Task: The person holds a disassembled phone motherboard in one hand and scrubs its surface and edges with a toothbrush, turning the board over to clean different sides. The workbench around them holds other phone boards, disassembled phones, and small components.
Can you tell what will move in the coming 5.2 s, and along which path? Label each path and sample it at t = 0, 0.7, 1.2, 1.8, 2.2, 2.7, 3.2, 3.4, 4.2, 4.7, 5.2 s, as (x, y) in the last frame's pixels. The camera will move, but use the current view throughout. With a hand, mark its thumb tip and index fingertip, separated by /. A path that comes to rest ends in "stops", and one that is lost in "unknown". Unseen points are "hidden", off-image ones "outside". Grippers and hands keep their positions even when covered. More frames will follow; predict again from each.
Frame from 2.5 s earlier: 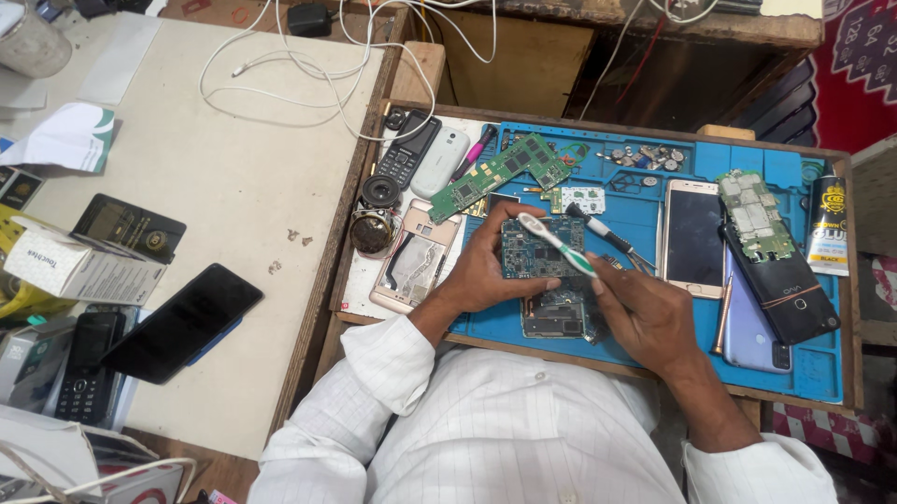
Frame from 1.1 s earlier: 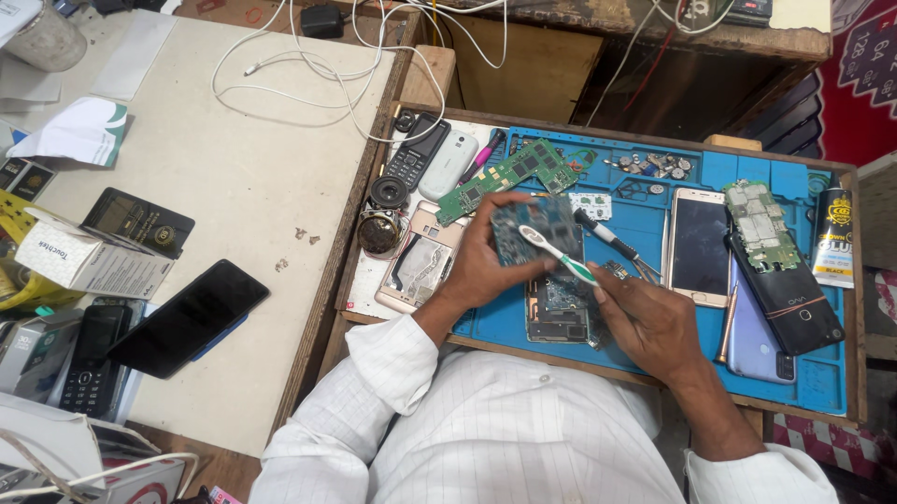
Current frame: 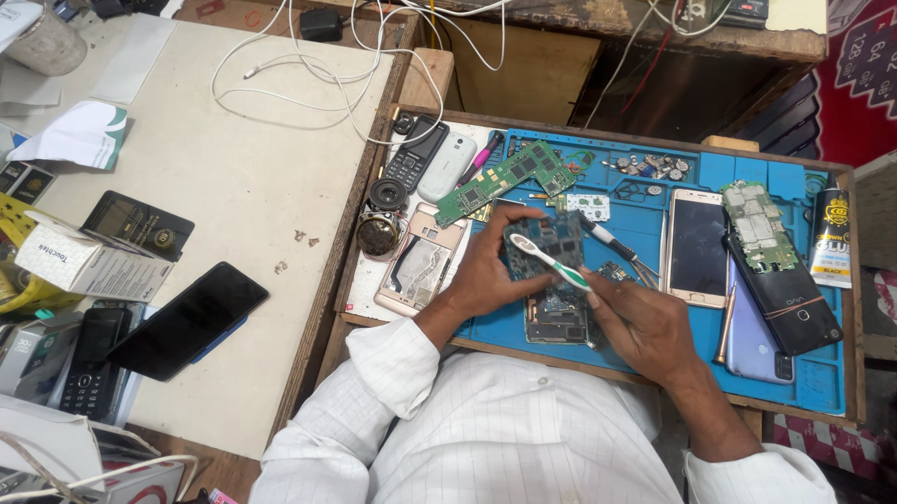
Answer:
blue phone motherboard: (544, 246) (542, 246) (515, 224) (510, 225) (537, 247) (529, 235) (546, 250) (547, 249) (535, 234) (519, 225) (515, 228)
white and green toothbrush: (559, 267) (552, 275) (587, 247) (584, 255) (600, 240) (583, 251) (557, 269) (556, 269) (547, 279) (564, 271) (598, 242)
left hand: (555, 282)/(538, 212) (552, 280)/(535, 213) (545, 256)/(505, 195) (540, 253)/(501, 194) (552, 282)/(530, 213) (548, 269)/(521, 205) (555, 289)/(539, 218) (557, 290)/(540, 218) (554, 269)/(519, 204) (546, 254)/(503, 195) (542, 255)/(502, 198)
right hand: (590, 298)/(585, 270) (585, 304)/(577, 274) (616, 283)/(613, 252) (613, 286)/(608, 257) (624, 277)/(622, 245) (612, 285)/(609, 255) (589, 301)/(582, 272) (588, 299)/(582, 272) (581, 307)/(574, 278) (598, 299)/(591, 273) (625, 279)/(626, 251)

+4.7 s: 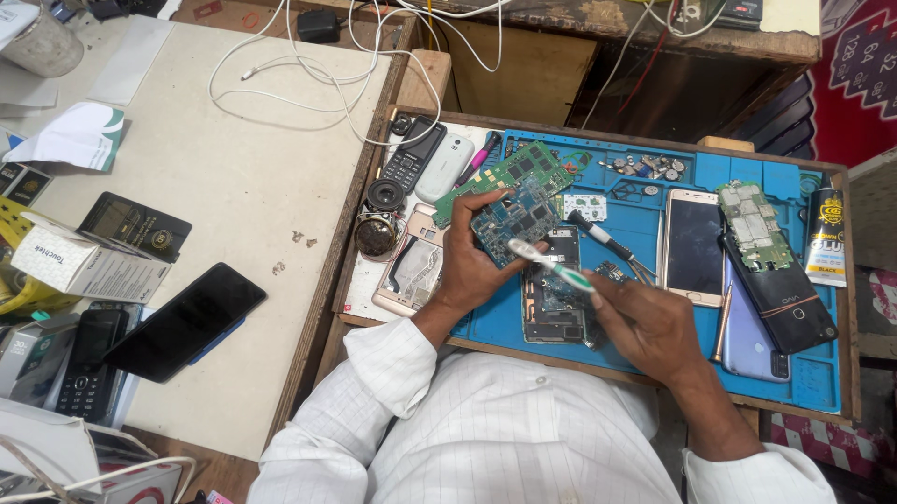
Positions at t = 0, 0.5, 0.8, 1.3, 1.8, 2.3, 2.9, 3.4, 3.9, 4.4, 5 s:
blue phone motherboard: (516, 224) (512, 227) (508, 220) (533, 247) (525, 234) (514, 223) (539, 248) (534, 240) (518, 228) (509, 223) (532, 246)
white and green toothbrush: (561, 270) (595, 241) (589, 245) (598, 238) (593, 239) (581, 251) (553, 272) (544, 280) (565, 265) (588, 246) (601, 235)
left hand: (543, 253)/(500, 194) (539, 254)/(499, 197) (536, 248)/(496, 191) (550, 284)/(529, 216) (546, 270)/(519, 205) (540, 258)/(507, 194) (550, 285)/(534, 217) (552, 282)/(528, 213) (541, 261)/(505, 201) (539, 254)/(499, 195) (549, 283)/(527, 213)
right hand: (595, 297)/(588, 272) (622, 277)/(623, 249) (617, 280)/(616, 251) (622, 276)/(621, 246) (618, 274)/(617, 245) (611, 284)/(609, 254) (590, 301)/(582, 272) (580, 307)/(572, 277) (600, 293)/(593, 268) (617, 278)/(616, 250) (625, 273)/(626, 243)

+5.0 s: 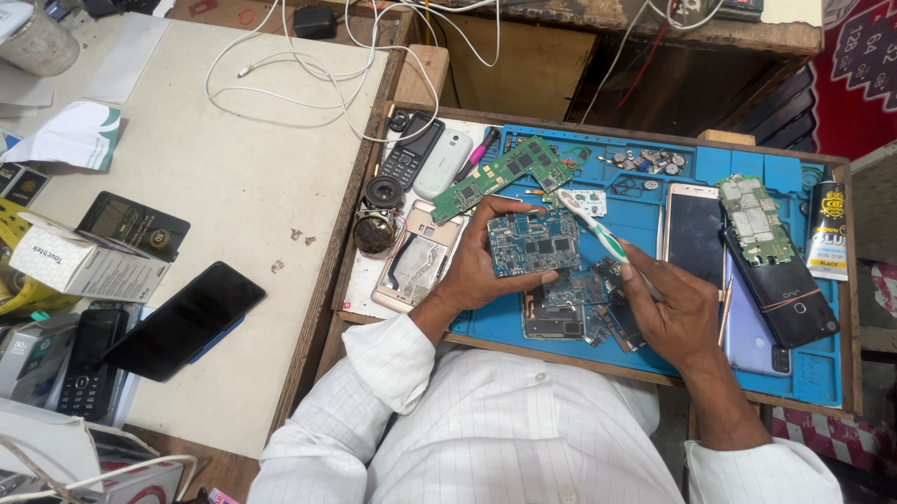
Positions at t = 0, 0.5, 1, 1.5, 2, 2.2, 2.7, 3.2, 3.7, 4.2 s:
blue phone motherboard: (533, 244) (511, 223) (516, 225) (519, 227) (519, 226) (523, 230) (523, 230) (541, 245) (541, 244) (536, 235)
white and green toothbrush: (601, 232) (591, 242) (567, 262) (540, 282) (530, 288) (531, 286) (537, 280) (550, 263) (547, 267) (545, 269)
left hand: (549, 281)/(528, 211) (538, 252)/(503, 194) (542, 254)/(505, 193) (546, 254)/(508, 199) (544, 253)/(507, 199) (548, 260)/(510, 203) (547, 259)/(514, 202) (553, 284)/(538, 214) (553, 283)/(540, 211) (553, 274)/(533, 202)
right hand: (625, 270)/(626, 241) (619, 277)/(618, 248) (599, 293)/(593, 265) (580, 306)/(571, 280) (570, 312)/(559, 285) (572, 310)/(562, 283) (575, 307)/(566, 280) (581, 292)/(576, 266) (575, 297)/(572, 270) (578, 299)/(573, 272)

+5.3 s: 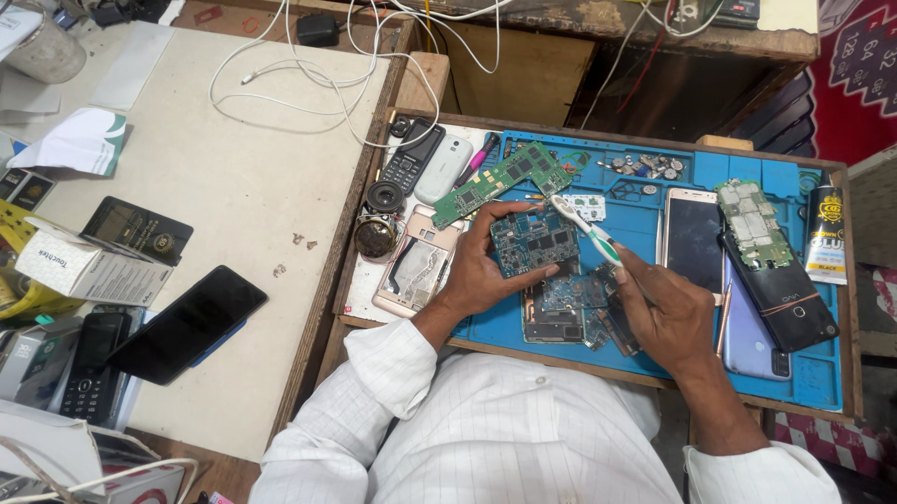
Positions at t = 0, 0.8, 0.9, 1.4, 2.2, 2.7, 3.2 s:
blue phone motherboard: (534, 242) (504, 218) (501, 216) (509, 224) (538, 251) (547, 263) (538, 249)
white and green toothbrush: (594, 237) (584, 249) (578, 252) (590, 251) (551, 286) (553, 274) (540, 280)
left hand: (552, 277)/(529, 210) (532, 245)/(493, 189) (532, 242)/(489, 188) (534, 253)/(501, 193) (546, 291)/(536, 220) (554, 299)/(547, 233) (550, 285)/(533, 216)
right hand: (621, 273)/(619, 244) (612, 280)/(611, 252) (609, 286)/(605, 258) (624, 275)/(617, 253) (590, 302)/(583, 281) (587, 296)/(589, 280) (574, 305)/(575, 286)

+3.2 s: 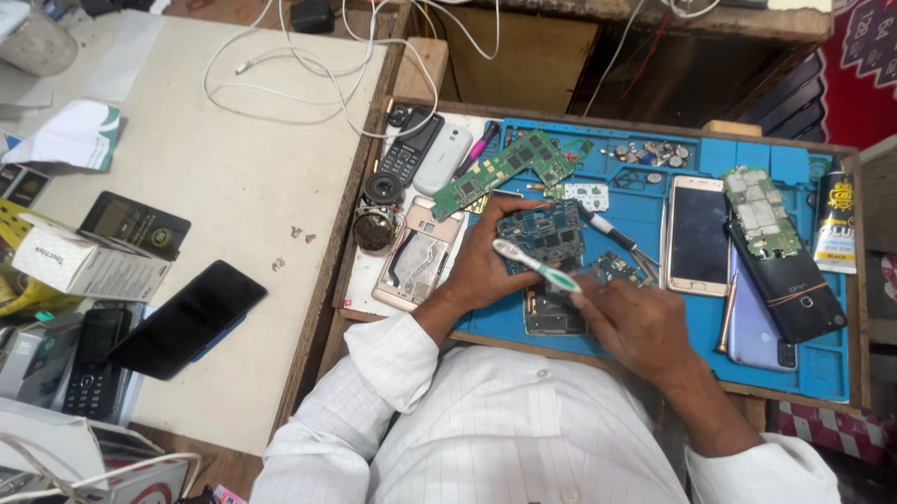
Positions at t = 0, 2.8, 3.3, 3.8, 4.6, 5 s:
blue phone motherboard: (541, 238) (585, 268) (586, 267) (591, 249) (570, 255) (583, 262)
white and green toothbrush: (544, 270) (613, 181) stops
right hand: (578, 295)/(579, 275) (626, 269)/(612, 282) (633, 270)/(617, 280) (638, 263)/(623, 272) (618, 258)/(602, 265) (628, 257)/(614, 265)

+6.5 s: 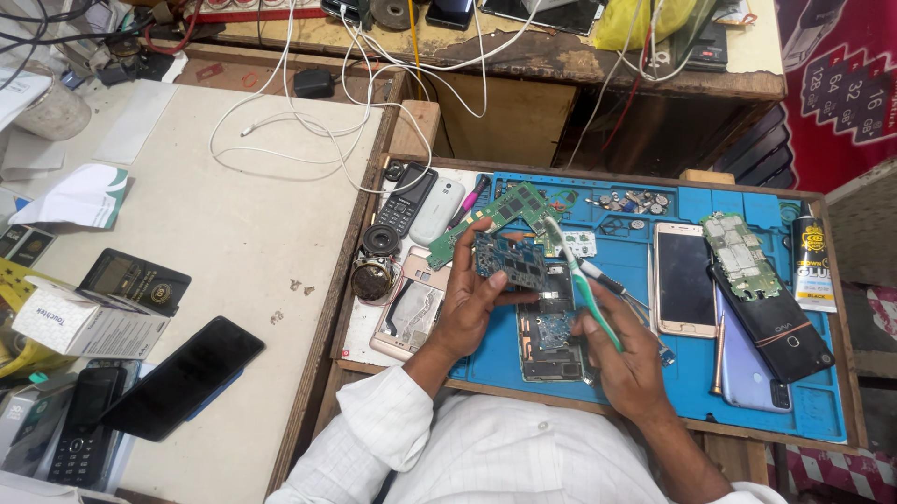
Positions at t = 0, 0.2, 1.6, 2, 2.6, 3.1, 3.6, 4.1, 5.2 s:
blue phone motherboard: (510, 262) (502, 253) (508, 272) (514, 270) (506, 263) (518, 270) (514, 273) (491, 257) (497, 256)
white and green toothbrush: (579, 279) (578, 279) (552, 297) (542, 314) (540, 312) (544, 308) (543, 308) (557, 294) (532, 316)
left hand: (503, 274)/(487, 218) (496, 266)/(474, 211) (492, 289)/(503, 216) (511, 306)/(509, 222) (491, 286)/(501, 218) (510, 294)/(515, 232) (495, 293)/(528, 245) (438, 246)/(505, 221) (467, 264)/(490, 217)
right hand: (590, 322)/(591, 280) (587, 323)/(589, 286) (577, 330)/(563, 299) (569, 347)/(559, 315) (571, 348)/(558, 316) (573, 344)/(561, 313) (573, 342)/(561, 311) (575, 329)/(570, 296) (561, 352)/(551, 317)

